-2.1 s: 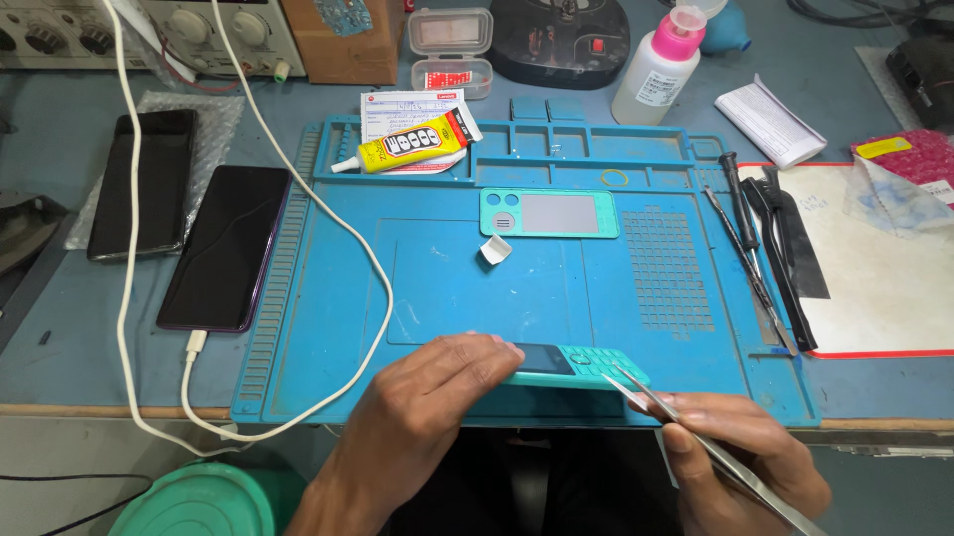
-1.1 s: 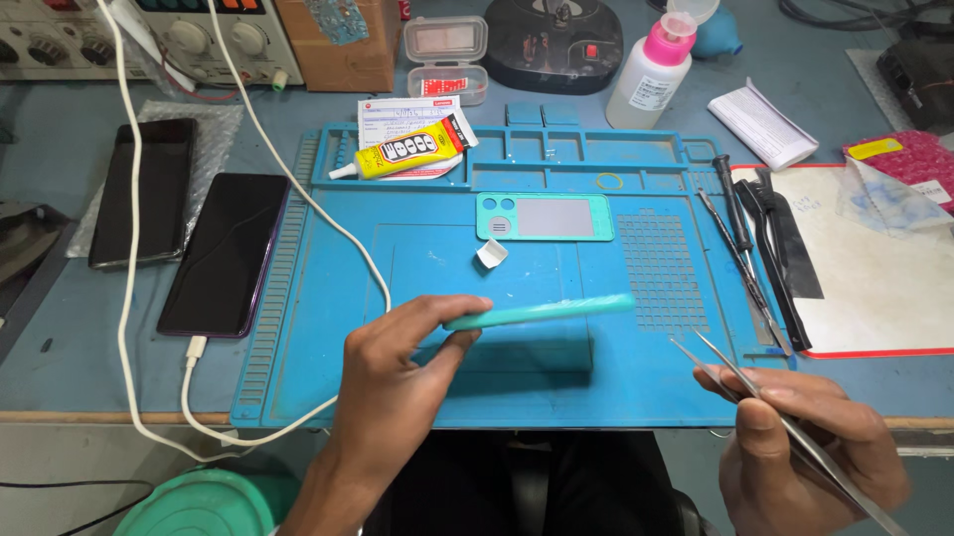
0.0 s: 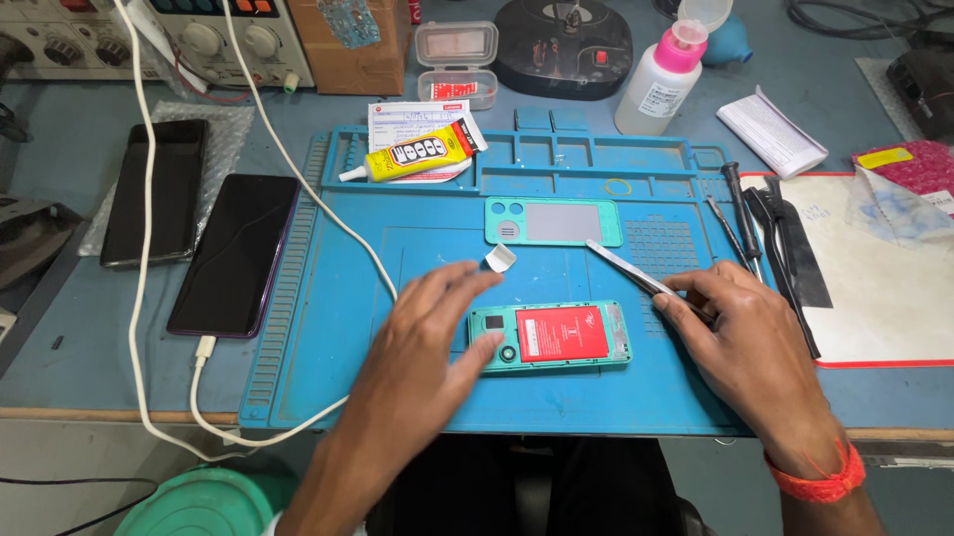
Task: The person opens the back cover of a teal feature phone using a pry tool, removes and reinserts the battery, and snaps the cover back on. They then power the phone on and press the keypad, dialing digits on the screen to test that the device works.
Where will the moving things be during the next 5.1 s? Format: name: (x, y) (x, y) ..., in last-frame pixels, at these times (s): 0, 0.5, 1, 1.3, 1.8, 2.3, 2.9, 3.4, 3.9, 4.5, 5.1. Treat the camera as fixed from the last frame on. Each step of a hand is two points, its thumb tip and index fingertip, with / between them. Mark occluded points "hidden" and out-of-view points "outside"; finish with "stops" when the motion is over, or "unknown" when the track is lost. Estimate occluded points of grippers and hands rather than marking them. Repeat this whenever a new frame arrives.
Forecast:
teal feature phone: (549, 335) (549, 335) (549, 335) (549, 335) (549, 335) (547, 354) (552, 346) (551, 341) (552, 346) (578, 330) (589, 320)
teal phone back cover: (553, 222) (553, 222) (549, 220) (548, 204) (553, 320) (547, 332) (552, 333) (551, 333) (553, 342) (583, 322) (596, 314)
metal tweezers: (653, 284) (628, 276) stops
small folded white sticker: (499, 259) (497, 256) (446, 239) (440, 255) stops
left hand: (497, 339)/(493, 275) (493, 271)/(490, 258) (459, 254)/(454, 217) (474, 255)/(466, 209) (503, 370)/(511, 292) (484, 376)/(488, 319) (484, 374)/(484, 329) (485, 378)/(478, 338) (487, 383)/(494, 316) (576, 357)/(570, 302) (588, 339)/(582, 294)
right hand: (662, 305)/(667, 286) (643, 277)/(651, 233) (565, 247)/(566, 223) (587, 228)/(575, 207) (590, 306)/(546, 276) (560, 372)/(535, 300) (588, 376)/(568, 329) (588, 366)/(575, 334) (579, 365)/(564, 298) (598, 362)/(602, 303) (615, 337)/(612, 295)

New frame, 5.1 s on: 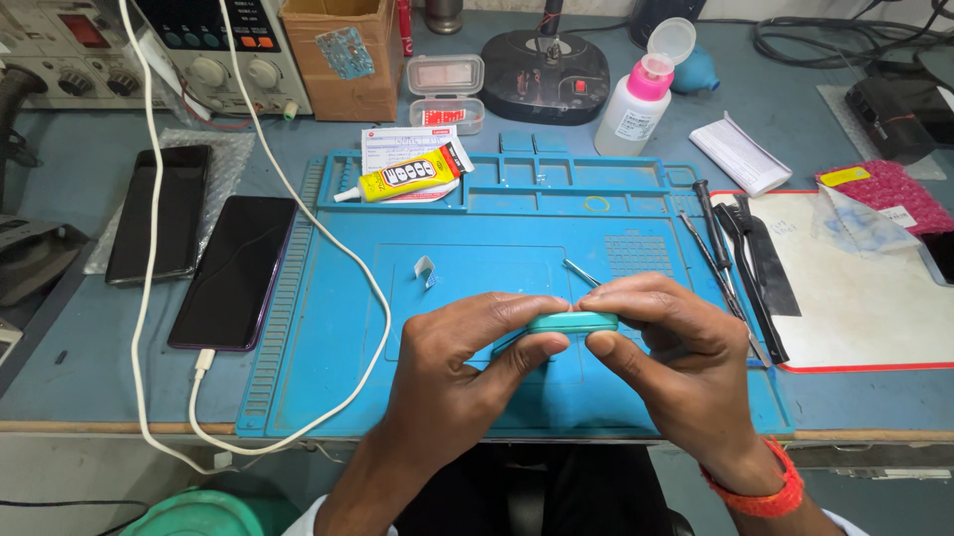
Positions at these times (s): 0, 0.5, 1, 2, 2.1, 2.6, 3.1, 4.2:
teal feature phone: (566, 326) (568, 343) (571, 345) (566, 353) (566, 353) (564, 338) (556, 342) (553, 359)
teal phone back cover: (569, 319) (570, 336) (573, 338) (568, 346) (568, 347) (567, 329) (574, 339) (591, 357)
left hand: (567, 344)/(560, 302) (560, 366)/(559, 324) (567, 366)/(560, 325) (574, 367)/(563, 330) (577, 363)/(563, 330) (575, 357)/(561, 315) (580, 414)/(569, 292) (596, 414)/(565, 305)
right hand: (594, 344)/(589, 304) (589, 363)/(590, 325) (584, 363)/(584, 325) (585, 359)/(582, 323) (582, 357)/(582, 319) (584, 340)/(592, 304) (594, 330)/(592, 291) (593, 345)/(566, 306)

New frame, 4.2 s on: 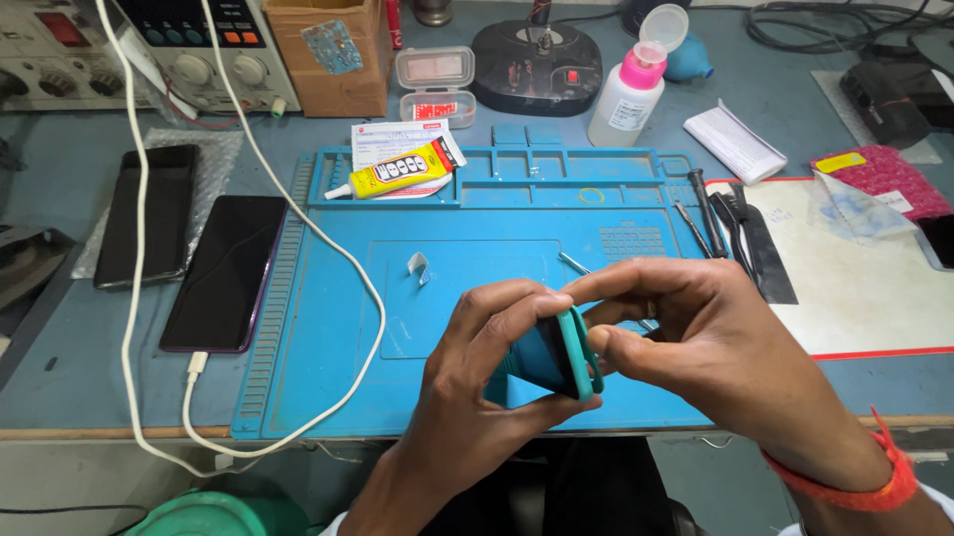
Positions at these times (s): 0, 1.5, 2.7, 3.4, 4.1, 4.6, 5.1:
teal feature phone: (549, 354) (558, 320) (451, 315) stops
teal phone back cover: (587, 351) (626, 310) (547, 358) (530, 371) (501, 347) (489, 338) (486, 338)
left hand: (594, 408)/(560, 299) (625, 368)/(587, 243) (556, 373)/(548, 261) (591, 396)/(576, 313) (578, 389)/(550, 298) (575, 386)/(545, 295) (568, 381)/(531, 289)
right hand: (589, 339)/(561, 300) (638, 315)/(613, 273) (627, 324)/(603, 294) (589, 315)/(571, 309) (596, 317)/(579, 322) (852, 259)/(860, 300) (587, 327)/(565, 306)

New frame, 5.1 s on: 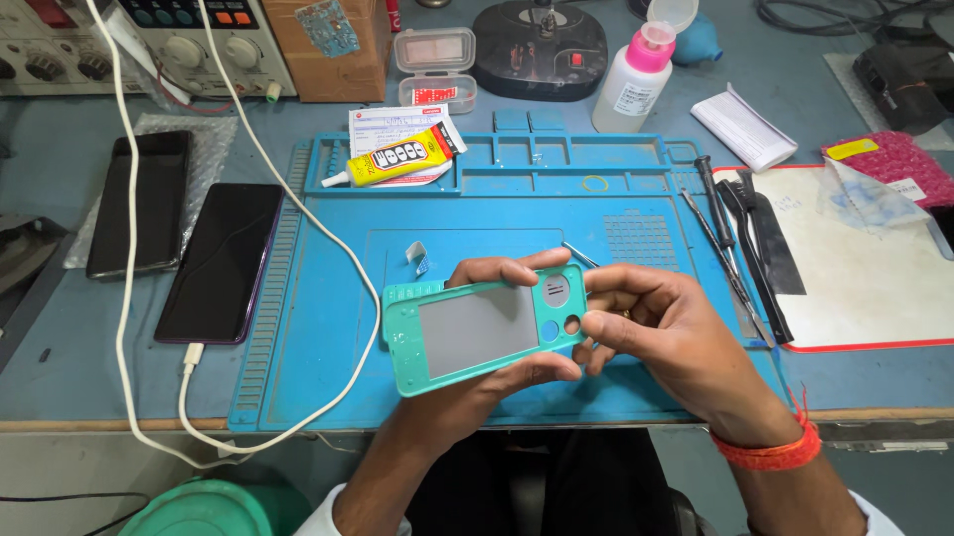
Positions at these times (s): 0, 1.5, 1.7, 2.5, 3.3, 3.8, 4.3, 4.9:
teal feature phone: (425, 290) (508, 299) (529, 294) (525, 290) (542, 307) (548, 315) (573, 373) (571, 378)
teal phone back cover: (487, 329) (681, 262) (651, 276) (595, 296) (553, 304) (558, 312) (573, 359) (573, 363)
left hand: (571, 374)/(534, 279) (541, 351)/(529, 262) (534, 358)/(516, 241) (541, 347)/(518, 236) (572, 363)/(533, 257) (578, 366)/(533, 265) (576, 392)/(556, 354) (581, 396)/(564, 361)
right hand: (590, 318)/(568, 296) (704, 264)/(713, 259) (664, 274)/(678, 270) (627, 308)/(584, 256) (559, 365)/(556, 280) (563, 372)/(565, 304) (591, 387)/(607, 345) (588, 392)/(604, 353)

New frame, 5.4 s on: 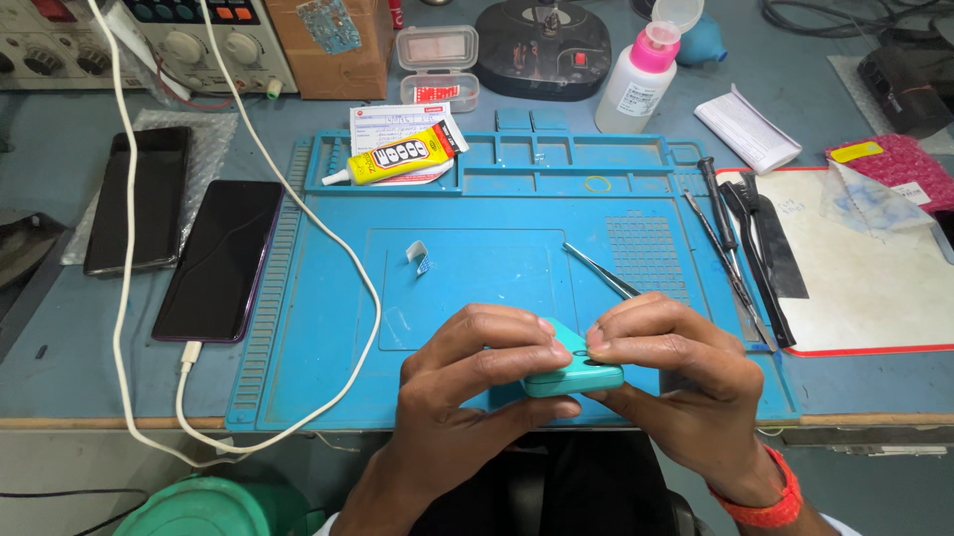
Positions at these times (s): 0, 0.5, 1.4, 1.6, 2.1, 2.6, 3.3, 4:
teal feature phone: (568, 381) (565, 382) (569, 370) (569, 371) (570, 334) (546, 341) stops
teal phone back cover: (568, 362) (569, 363) (566, 346) (565, 349) (570, 322) (549, 334) stops
left hand: (576, 414)/(561, 359) (571, 403)/(562, 362) (565, 401)/(549, 356) (577, 402)/(558, 361) (556, 363)/(543, 316) (539, 360)/(538, 330) (539, 361)/(538, 337) (540, 367)/(535, 339)
right hand: (583, 395)/(597, 351) (580, 396)/(595, 341) (583, 396)/(606, 355) (570, 393)/(585, 354) (651, 329)/(653, 302) (573, 358)/(569, 324) (581, 361)/(578, 328) (589, 375)/(585, 315)

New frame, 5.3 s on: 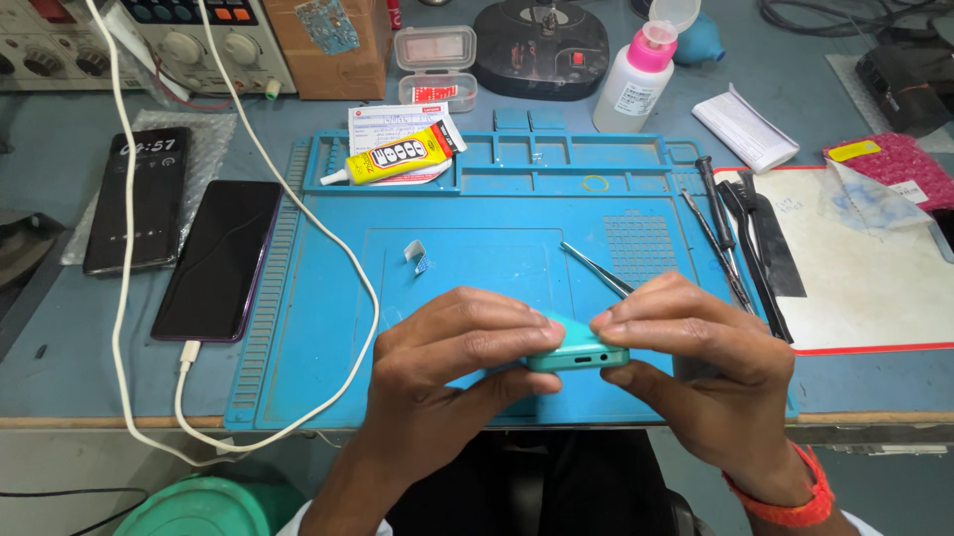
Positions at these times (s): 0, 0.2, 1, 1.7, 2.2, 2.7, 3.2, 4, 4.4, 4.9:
teal feature phone: (571, 353) (560, 338) (570, 342) (543, 326) (554, 327) (561, 329) (581, 338) (583, 360) (581, 358) (558, 350)
teal phone back cover: (571, 337) (560, 323) (568, 327) (545, 318) (558, 317) (565, 319) (578, 325) (577, 346) (575, 344) (561, 337)
left hand: (557, 390)/(552, 338) (552, 367)/(546, 323) (562, 374)/(553, 326) (535, 347)/(528, 317) (549, 351)/(545, 323) (557, 354)/(549, 325) (543, 373)/(529, 325) (563, 394)/(548, 339) (565, 389)/(544, 348) (562, 372)/(545, 324)
right hand: (603, 376)/(612, 336) (591, 360)/(597, 322) (581, 361)/(593, 316) (574, 342)/(572, 309) (586, 346)/(589, 311) (602, 353)/(611, 308) (621, 351)/(640, 306) (584, 381)/(590, 338) (583, 380)/(592, 337) (597, 359)/(615, 318)

